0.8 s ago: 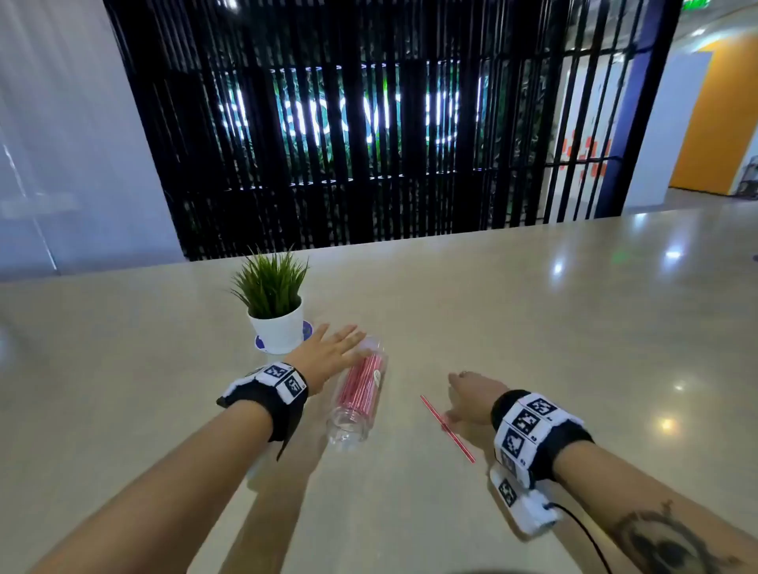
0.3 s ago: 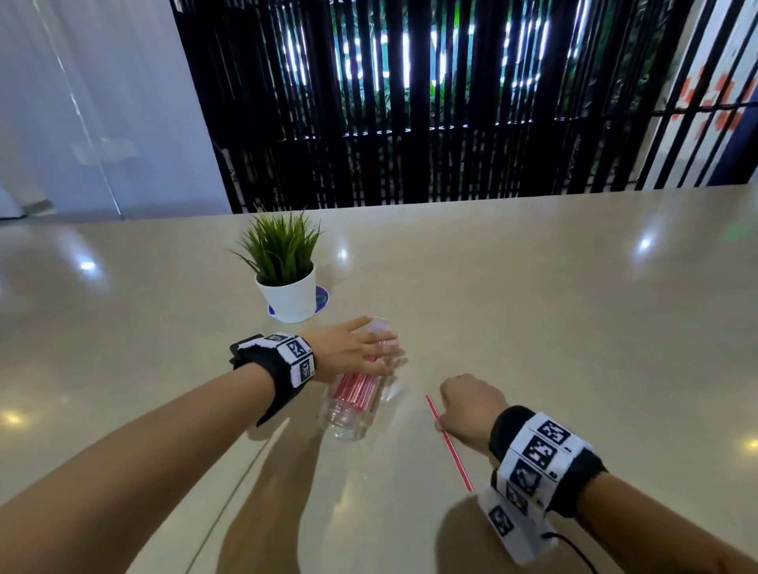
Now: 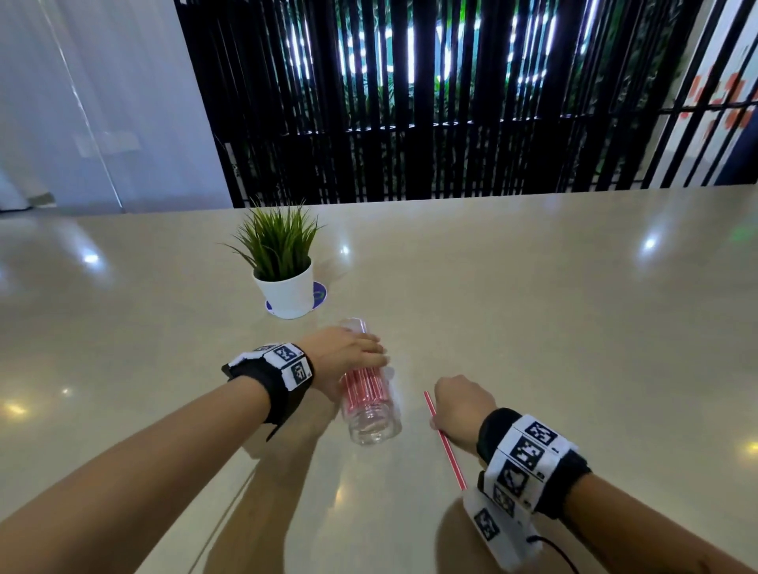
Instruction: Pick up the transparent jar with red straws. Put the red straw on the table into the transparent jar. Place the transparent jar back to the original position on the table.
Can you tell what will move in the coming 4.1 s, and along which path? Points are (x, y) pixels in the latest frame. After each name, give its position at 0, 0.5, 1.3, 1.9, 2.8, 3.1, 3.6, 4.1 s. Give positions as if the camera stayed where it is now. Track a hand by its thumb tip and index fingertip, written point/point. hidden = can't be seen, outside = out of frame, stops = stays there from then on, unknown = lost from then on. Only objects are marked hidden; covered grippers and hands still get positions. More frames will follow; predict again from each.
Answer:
transparent jar with red straws: (365, 383) (371, 304) (357, 303) (354, 285) (341, 271) (338, 255) (335, 215) (350, 250)
single red straw: (445, 440) (440, 428) (442, 146) (347, 163) hidden hidden hidden hidden
left hand: (344, 394)/(386, 358) (366, 337)/(366, 293) (368, 308)/(354, 292) (370, 290)/(345, 275) (359, 272)/(339, 256) (357, 252)/(349, 236) (345, 226)/(339, 216) (357, 263)/(346, 240)
right hand: (440, 408)/(442, 412) (442, 424)/(447, 416) (454, 127)/(452, 134) (356, 142)/(356, 150) (388, 154)/(372, 156) (330, 310)/(356, 255) (320, 269)/(342, 219) (333, 287)/(360, 259)

